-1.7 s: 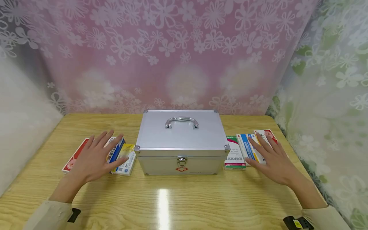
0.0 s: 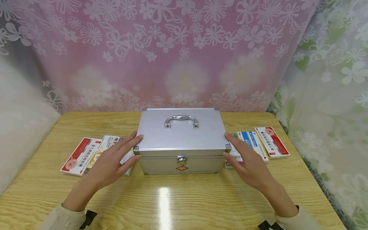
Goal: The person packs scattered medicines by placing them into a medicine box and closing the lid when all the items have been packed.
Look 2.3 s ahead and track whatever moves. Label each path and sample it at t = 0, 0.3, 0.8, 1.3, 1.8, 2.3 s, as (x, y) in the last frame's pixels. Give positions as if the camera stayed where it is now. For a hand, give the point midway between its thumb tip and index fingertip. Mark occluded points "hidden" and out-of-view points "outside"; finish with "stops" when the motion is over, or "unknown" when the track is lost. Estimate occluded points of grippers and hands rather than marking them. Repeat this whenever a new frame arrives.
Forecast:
left hand: (144, 148) (145, 148) (144, 147) (143, 144) (138, 130) (142, 119)
right hand: (229, 146) (227, 146) (226, 146) (227, 143) (231, 126) (231, 114)

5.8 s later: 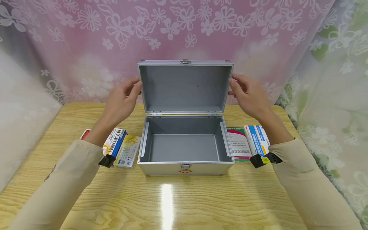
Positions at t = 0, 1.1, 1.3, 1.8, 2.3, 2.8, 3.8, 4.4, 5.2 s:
left hand: (147, 81) (151, 119) (151, 123) (153, 126) stops
right hand: (232, 78) (239, 105) (240, 109) (244, 115) (246, 119) (254, 126) (272, 133) stops

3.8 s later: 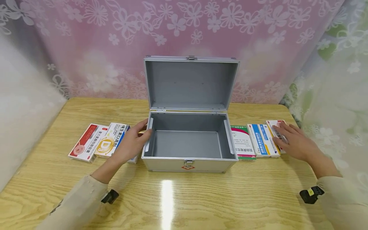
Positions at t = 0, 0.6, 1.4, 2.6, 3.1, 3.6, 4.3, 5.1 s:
red and white medicine carton: (282, 135) (281, 135) (281, 135) (280, 120) (257, 116) (228, 120) (208, 132) (202, 137)
right hand: (276, 132) (275, 134) (276, 134) (274, 121) (253, 121) (226, 127) (204, 132) (197, 136)

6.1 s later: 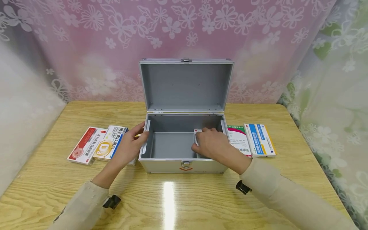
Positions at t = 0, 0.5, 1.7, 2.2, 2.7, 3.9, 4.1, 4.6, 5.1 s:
right hand: (202, 143) (197, 142) (198, 144) (204, 128) (245, 126) (254, 138) stops

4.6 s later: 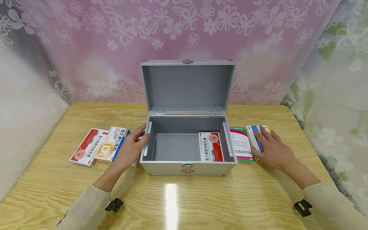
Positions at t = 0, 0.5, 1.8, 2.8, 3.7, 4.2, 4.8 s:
blue, white and yellow medicine carton: (262, 141) (261, 141) (261, 129) (220, 127) (202, 138) (202, 140) (205, 143)
right hand: (256, 140) (256, 140) (260, 128) (218, 126) (200, 135) (198, 136) (200, 141)

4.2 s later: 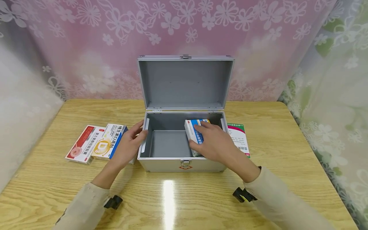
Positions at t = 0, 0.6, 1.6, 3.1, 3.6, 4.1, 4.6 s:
blue, white and yellow medicine carton: (200, 137) (204, 140) (208, 140) stops
right hand: (196, 133) (198, 138) (201, 138) (227, 121) (243, 124) (235, 131) (232, 137)

